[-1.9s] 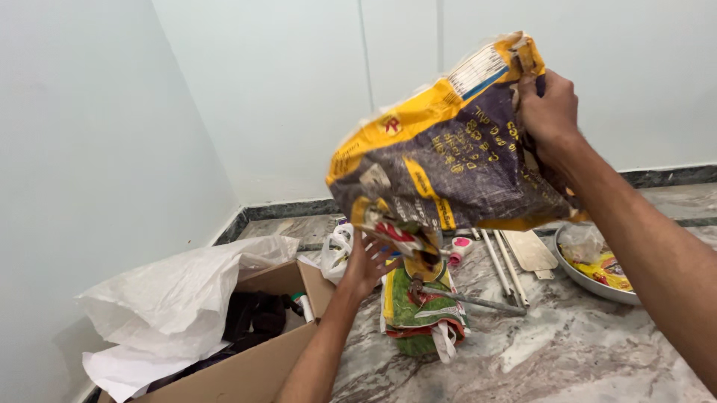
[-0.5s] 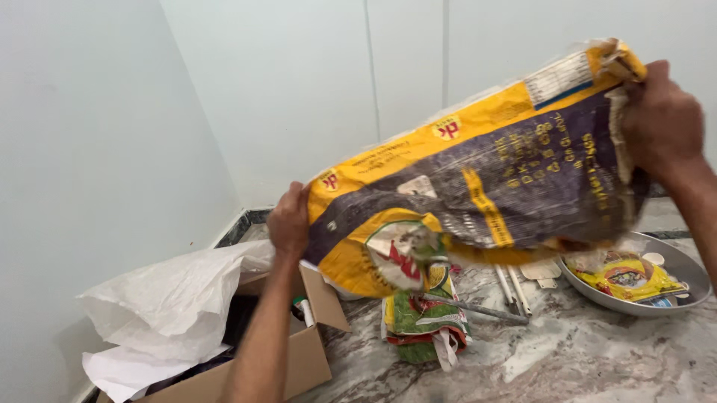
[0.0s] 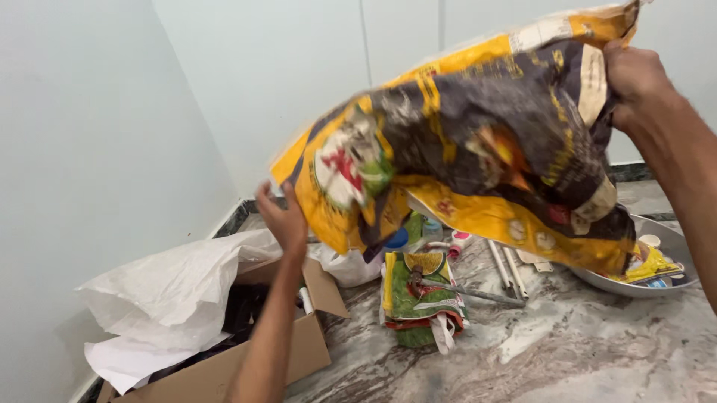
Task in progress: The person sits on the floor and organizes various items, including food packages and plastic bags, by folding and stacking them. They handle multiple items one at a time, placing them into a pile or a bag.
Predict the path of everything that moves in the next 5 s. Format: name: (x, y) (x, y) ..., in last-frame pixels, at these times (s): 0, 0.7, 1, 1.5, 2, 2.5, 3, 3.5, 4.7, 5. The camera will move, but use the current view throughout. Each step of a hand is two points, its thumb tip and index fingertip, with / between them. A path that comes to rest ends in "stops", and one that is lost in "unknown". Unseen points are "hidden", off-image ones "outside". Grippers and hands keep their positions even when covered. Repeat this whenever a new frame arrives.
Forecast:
yellow and purple rice sack: (459, 151) (485, 156) (454, 175) (420, 210) (435, 200) (466, 207) (526, 174) (458, 170) (430, 168) (446, 162)
left hand: (287, 183)/(268, 182) (362, 238)/(366, 231) (382, 240)/(396, 241) (337, 218)/(352, 214) (277, 210)/(284, 212) (278, 202)/(272, 194) (345, 201)/(326, 177) (376, 188)/(358, 186) (351, 190)/(316, 175) (340, 205)/(351, 210)
right hand: (608, 43)/(587, 56) (600, 66)/(583, 62) (581, 62)/(573, 64) (467, 105)/(489, 66) (579, 69)/(581, 73) (647, 63)/(655, 73) (599, 35)/(596, 44) unknown

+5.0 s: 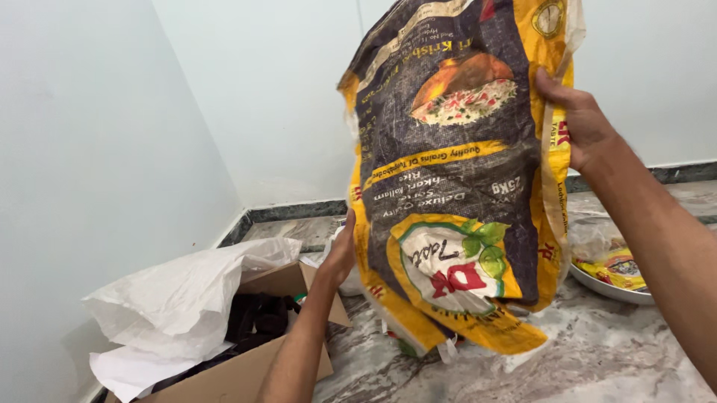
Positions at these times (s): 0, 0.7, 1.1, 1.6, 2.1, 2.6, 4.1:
yellow and purple rice sack: (454, 168) (443, 167) (446, 200) (432, 198) (437, 174) (434, 294) (439, 295)
left hand: (348, 212)/(358, 216) (313, 185)/(320, 194) (304, 175)/(304, 167) (309, 187)/(299, 180) (320, 245)/(322, 234) (386, 291)/(377, 293) (430, 311)/(417, 287)
right hand: (540, 72)/(515, 77) (587, 120)/(586, 131) (591, 96)/(596, 91) (560, 145)/(560, 126) (566, 187)/(550, 174) (480, 286)/(488, 268) (444, 279)/(446, 259)

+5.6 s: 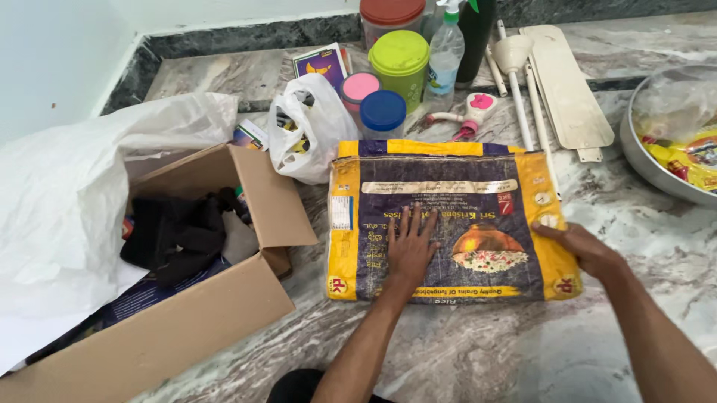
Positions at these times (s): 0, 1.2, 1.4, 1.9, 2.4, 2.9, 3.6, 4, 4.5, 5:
yellow and purple rice sack: (450, 224) (396, 225) (394, 227) (397, 226) (403, 235) (419, 210) (451, 222) (472, 231) (498, 167) (518, 204)
left hand: (440, 244)/(433, 209) (348, 203)/(364, 201) (359, 213)/(365, 213) (359, 218)/(344, 227) (355, 218)/(358, 220) (345, 189)/(346, 183) (350, 171)/(364, 144) (371, 242)/(356, 135) (386, 175)/(361, 133) (401, 230)/(403, 173)
right hand: (532, 228)/(527, 233) (360, 246)/(367, 215) (389, 241)/(396, 204) (405, 245)/(412, 214) (442, 220)/(463, 199) (479, 176)/(477, 169) (545, 134)/(549, 115) (569, 234)/(562, 109) (634, 163)/(682, 109) (676, 72)/outside

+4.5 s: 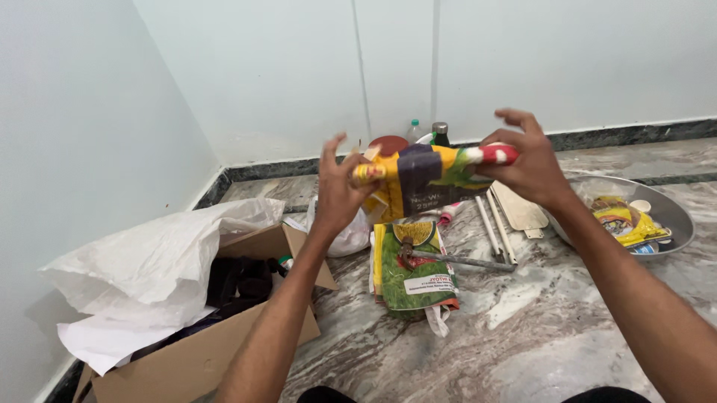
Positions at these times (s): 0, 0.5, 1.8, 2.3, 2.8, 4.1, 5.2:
yellow and purple rice sack: (426, 177) (436, 192) (396, 151) (371, 204) (404, 253) (415, 255) (427, 255)
white plastic carrier bag with packets: (350, 233) (350, 233) (350, 233) (350, 233) (350, 233) (350, 233) (344, 187)
left hand: (382, 185)/(371, 166) (388, 202)/(391, 191) (390, 196)/(370, 184) (370, 232)/(377, 229) (401, 269)/(399, 267) (408, 270)/(405, 275) (336, 209)/(330, 207)
right hand: (474, 171)/(482, 151) (468, 138)/(481, 128) (443, 190)/(435, 164) (447, 240)/(446, 234) (450, 270)/(448, 249) (445, 244)/(449, 239) (451, 261)/(453, 252)

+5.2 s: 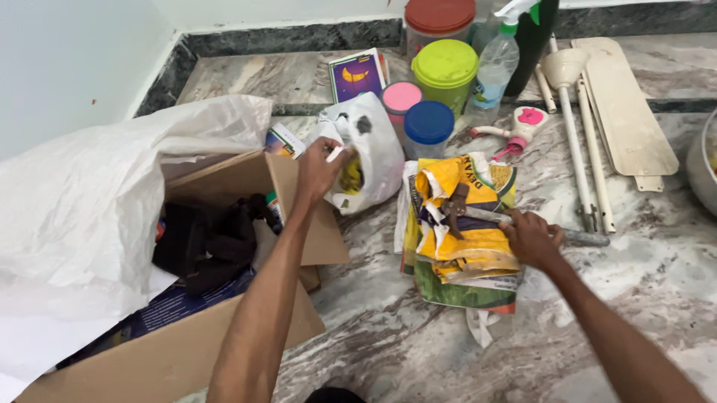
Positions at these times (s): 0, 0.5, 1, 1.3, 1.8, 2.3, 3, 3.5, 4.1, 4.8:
white plastic carrier bag with packets: (362, 154) (362, 155) (351, 172) (345, 178) (348, 207) stops
grey and white plastic mailer bag: hidden (346, 170) (334, 170) (343, 163) (333, 97) (475, 145) (634, 326) (653, 93) (500, 176) (373, 365)
left hand: (343, 153)/(335, 147) (321, 157)/(320, 157) (312, 161)/(315, 153) (309, 167)/(315, 154) (302, 158)/(273, 141) (314, 106)/(328, 109) outside/(631, 121) (300, 111)/(306, 75) (288, 147)/(302, 127) unknown
right hand: (502, 230)/(505, 214) (355, 182)/(355, 159) (341, 163)/(338, 152) (373, 149)/(368, 143) (385, 57)/(386, 45) outside outside outside outside (418, 221)/(405, 204)

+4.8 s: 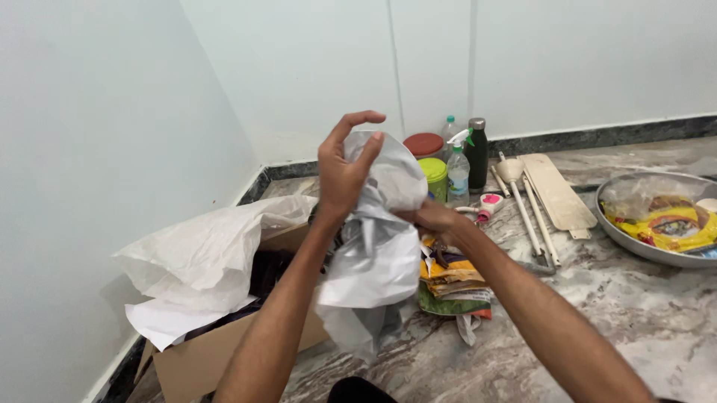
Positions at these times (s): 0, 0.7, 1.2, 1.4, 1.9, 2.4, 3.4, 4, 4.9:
yellow and purple rice sack: (450, 269) (450, 269) (450, 269) (450, 269) (450, 269) (450, 269) (450, 269) (450, 269) (453, 156)
metal-handled claw hammer: (499, 262) (499, 262) (499, 262) (499, 262) (499, 262) (487, 251) (579, 287) stops
grey and white plastic mailer bag: (372, 241) (416, 157) (451, 128) (428, 186) (342, 219) (348, 237) (344, 231) (344, 228) (363, 207)
left hand: (379, 134)/(379, 118) (347, 191)/(353, 170) (352, 152)/(353, 142) (353, 168)/(354, 163) (260, 202)/(274, 194) (327, 232)/(328, 241) (327, 226)/(325, 232) (327, 225)/(325, 226) (334, 182)/(346, 192)
right hand: (396, 203)/(393, 204) (480, 170)/(470, 157) (555, 109)/(536, 96) (527, 173)/(503, 156) (482, 204)/(487, 196) (469, 251)/(468, 239) (549, 260)/(555, 254) (494, 227)/(498, 223) (491, 179)/(483, 171)

